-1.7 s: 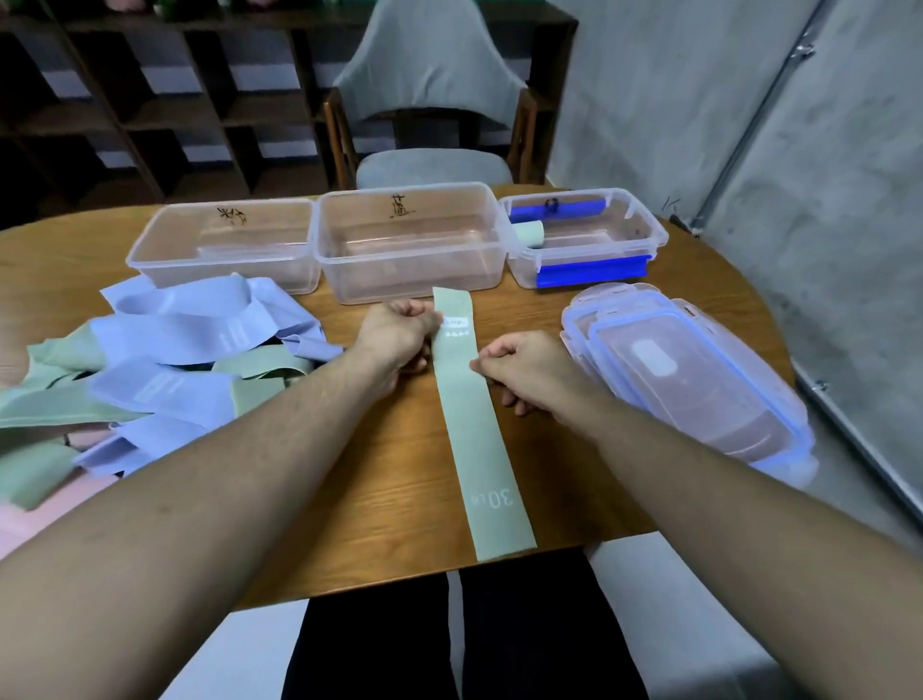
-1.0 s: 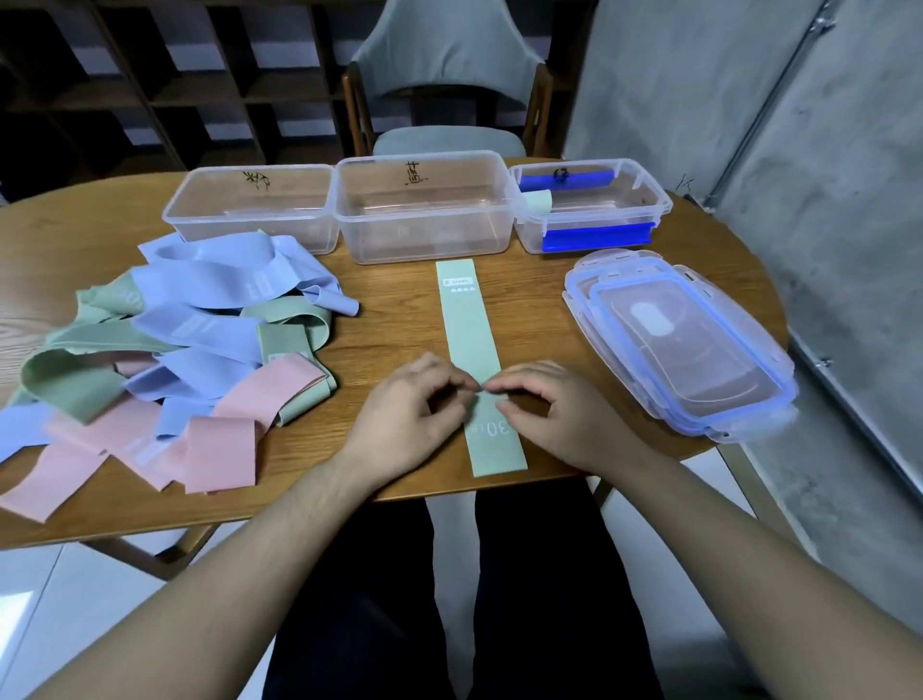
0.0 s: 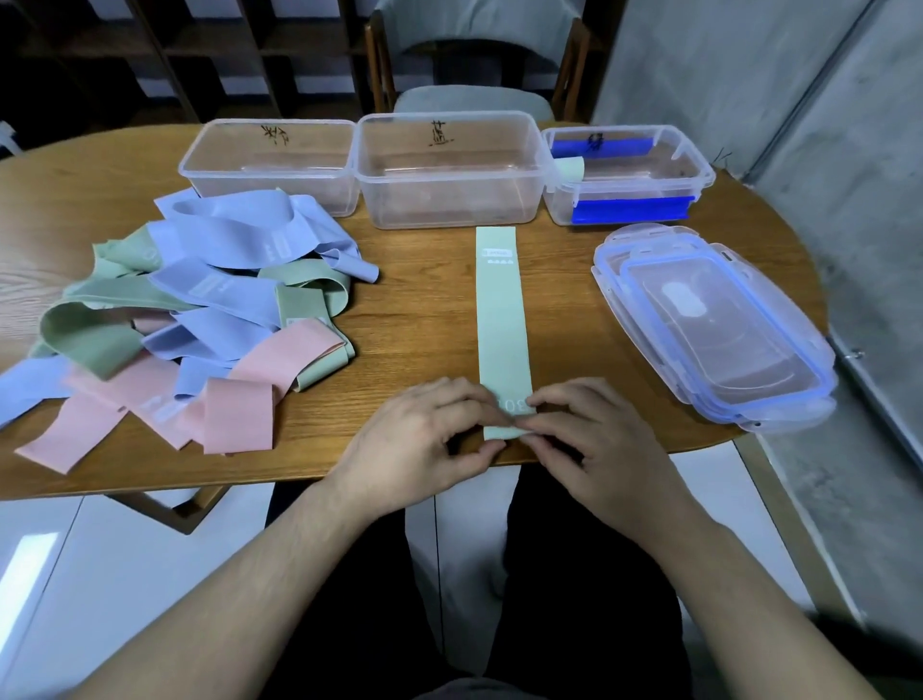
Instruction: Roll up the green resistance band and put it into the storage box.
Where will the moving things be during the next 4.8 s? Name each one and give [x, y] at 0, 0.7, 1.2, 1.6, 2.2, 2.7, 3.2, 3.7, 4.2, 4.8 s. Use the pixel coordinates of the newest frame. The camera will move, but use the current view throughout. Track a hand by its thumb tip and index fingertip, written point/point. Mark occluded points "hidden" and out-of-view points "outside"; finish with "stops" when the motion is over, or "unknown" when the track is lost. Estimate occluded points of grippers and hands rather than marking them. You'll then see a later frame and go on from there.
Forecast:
green resistance band: [502, 335] [502, 331] [499, 334] [498, 334] [497, 330] [496, 325] [496, 324] [480, 345] stops
left hand: [502, 442]/[505, 417] [489, 434]/[498, 419] [492, 435]/[503, 421] [493, 431]/[505, 418] [492, 422]/[504, 407] [488, 419]/[495, 400] [484, 410]/[494, 391] [487, 436]/[497, 420] [481, 429]/[488, 417] [482, 436]/[488, 406]
right hand: [529, 432]/[520, 416] [526, 437]/[515, 420] [520, 444]/[516, 421] [521, 430]/[517, 424] [523, 428]/[515, 412] [522, 409]/[514, 400] [521, 416]/[513, 383] [521, 434]/[513, 419] [521, 436]/[511, 398] [524, 430]/[508, 401]

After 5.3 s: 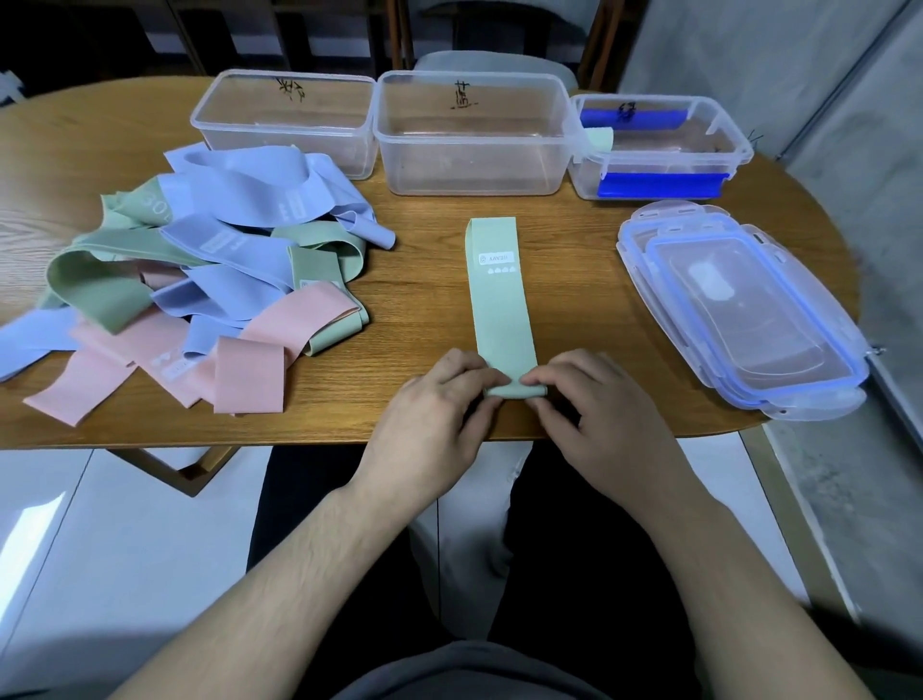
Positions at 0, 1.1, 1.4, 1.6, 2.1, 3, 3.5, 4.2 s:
green resistance band: [500, 313] [505, 328] [505, 326] [504, 323] [504, 319] [504, 315] [505, 337] [503, 350]
left hand: [498, 397]/[506, 377] [495, 414]/[507, 386] [494, 408]/[504, 381] [495, 402]/[504, 374] [495, 389]/[511, 366] [502, 382]/[506, 349] [512, 399]/[505, 375] [504, 418]/[504, 383]
right hand: [537, 397]/[528, 383] [536, 412]/[523, 392] [535, 410]/[524, 380] [535, 408]/[524, 383] [534, 389]/[519, 366] [513, 388]/[508, 349] [520, 397]/[512, 373] [518, 411]/[514, 390]

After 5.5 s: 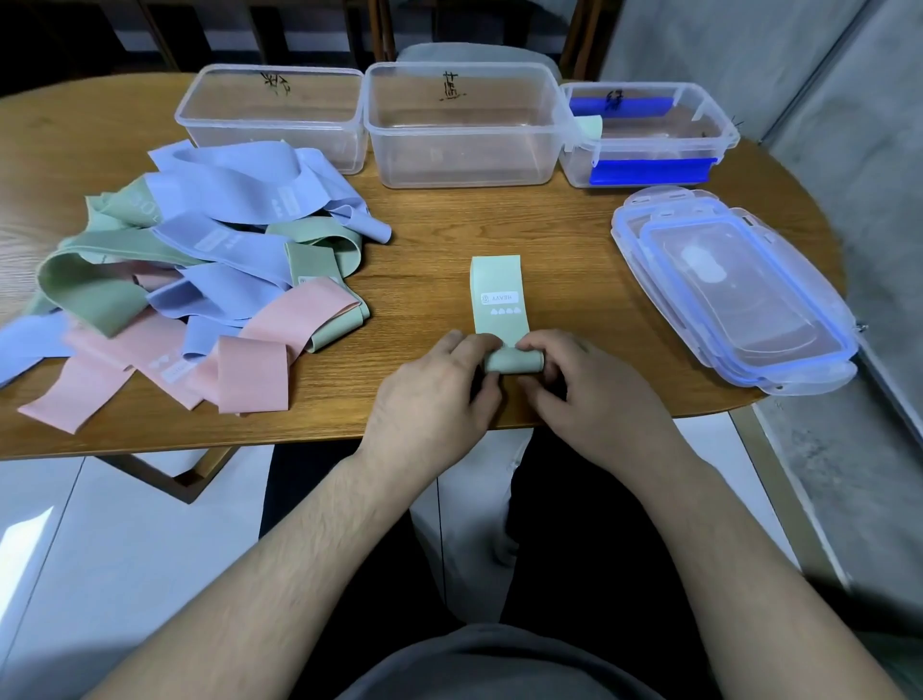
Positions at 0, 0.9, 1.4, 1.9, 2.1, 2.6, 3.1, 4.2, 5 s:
green resistance band: [503, 326] [502, 315] [509, 337] [511, 380] [512, 377] [510, 361] [511, 350] [510, 319] [547, 348]
left hand: [497, 371]/[497, 335] [497, 352]/[495, 316] [505, 371]/[501, 336] [495, 417]/[499, 382] [498, 412]/[503, 374] [489, 388]/[496, 358] [494, 384]/[499, 347] [493, 339]/[496, 335] [560, 352]/[556, 337]
right hand: [523, 378]/[517, 343] [519, 356]/[506, 320] [520, 373]/[509, 338] [523, 414]/[511, 368] [527, 423]/[522, 382] [528, 389]/[518, 347] [532, 367]/[517, 339] [510, 342]/[515, 311] [528, 396]/[540, 304]

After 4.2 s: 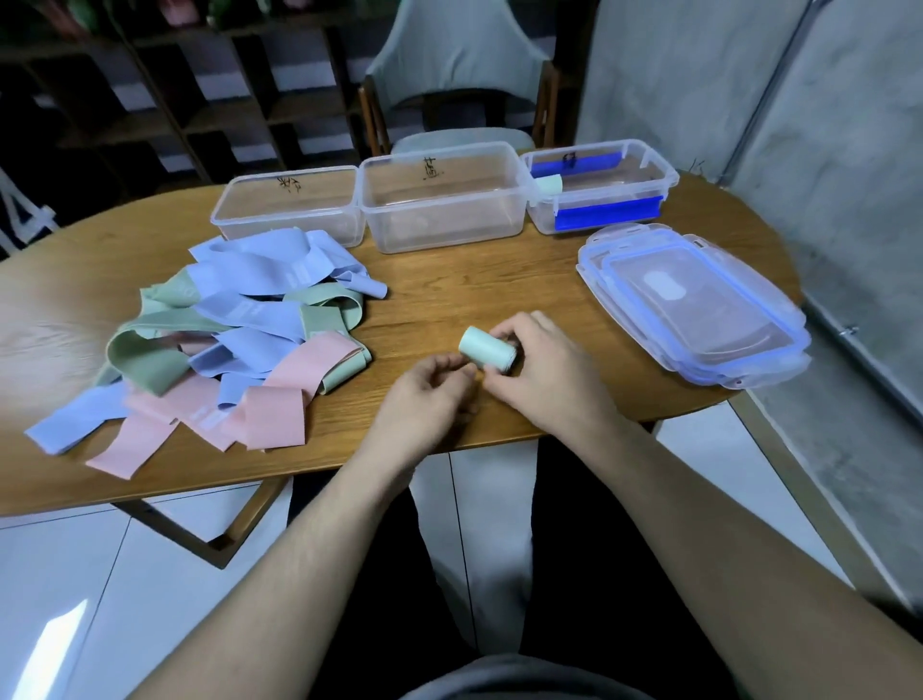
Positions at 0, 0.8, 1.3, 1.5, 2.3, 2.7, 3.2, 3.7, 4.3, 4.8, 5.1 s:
green resistance band: [487, 348] [512, 366] [560, 268] [580, 216] [577, 154] [556, 188] [555, 194] [555, 191] [552, 196] stops
left hand: [473, 366]/[476, 362] [519, 364]/[516, 353] [561, 272]/[561, 264] [572, 228]/[572, 217] [569, 139]/[581, 135] [545, 169]/[543, 180] [544, 171]/[539, 188] [555, 171]/[536, 183] [558, 173]/[548, 185] [394, 297]/[375, 309] [312, 309]/[308, 328]
right hand: [490, 368]/[492, 340] [501, 406]/[501, 328] [542, 304]/[555, 237] [550, 245]/[581, 204] [584, 164]/[587, 144] [560, 197]/[558, 180] [562, 200]/[557, 185] [562, 196]/[564, 182] [559, 186]/[561, 179] [415, 304]/[411, 300] [343, 300]/[364, 317]

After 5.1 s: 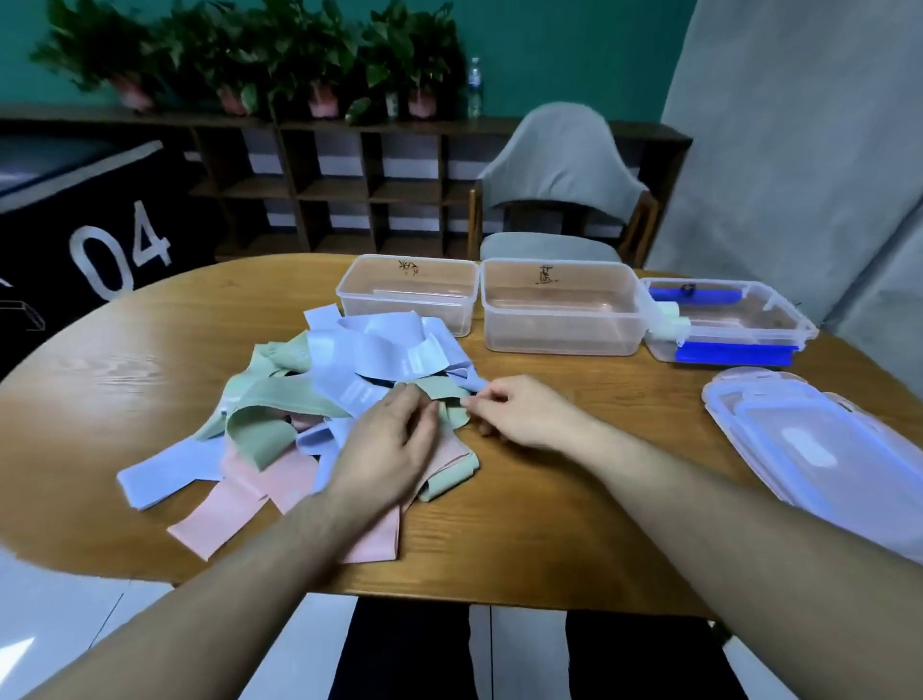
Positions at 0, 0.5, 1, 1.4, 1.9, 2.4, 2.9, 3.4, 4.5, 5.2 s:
green resistance band: [444, 395] [449, 394] [543, 426] [664, 430] [731, 494] [658, 491] [600, 467] [619, 485] [634, 498] [630, 494]
left hand: [433, 407]/[426, 426] [450, 432]/[435, 439] [460, 440]/[465, 418] [525, 420]/[527, 414] [668, 362]/[674, 392] [587, 341]/[594, 348] [566, 364]/[565, 355] [601, 464]/[602, 456] [626, 572]/[630, 557] [624, 559]/[628, 544]
right hand: [459, 400]/[475, 420] [479, 398]/[493, 391] [583, 364]/[600, 365] [653, 357]/[634, 357] [689, 403]/[639, 403] [641, 422]/[627, 413] [602, 407]/[603, 402] [622, 476]/[604, 455] [653, 580]/[640, 558] [651, 560]/[646, 558]

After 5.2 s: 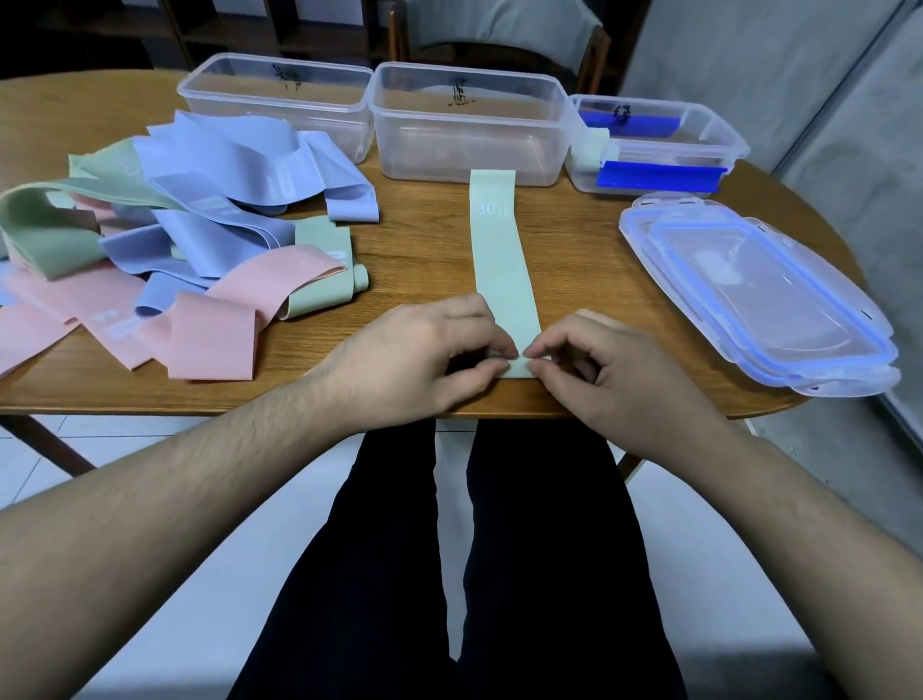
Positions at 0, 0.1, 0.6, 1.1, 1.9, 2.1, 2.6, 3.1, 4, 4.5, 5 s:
green resistance band: [502, 274] [501, 274] [501, 270] [503, 263] [500, 265] [497, 275] [494, 271] [493, 269] [494, 264] [501, 299] [503, 295]
left hand: [502, 361]/[510, 349] [504, 363]/[510, 350] [505, 360]/[512, 346] [499, 345]/[504, 319] [499, 353]/[504, 338] [498, 366]/[508, 353] [502, 362]/[509, 336] [498, 348]/[505, 328] [492, 336]/[498, 321] [494, 374]/[506, 357] [496, 368]/[505, 346]
right hand: [533, 364]/[527, 361] [532, 362]/[524, 360] [535, 369]/[524, 342] [532, 342]/[523, 340] [530, 355]/[518, 338] [530, 366]/[521, 355] [526, 346]/[514, 338] [527, 361]/[519, 330] [522, 343]/[515, 325] [534, 382]/[526, 358] [531, 377]/[524, 352]

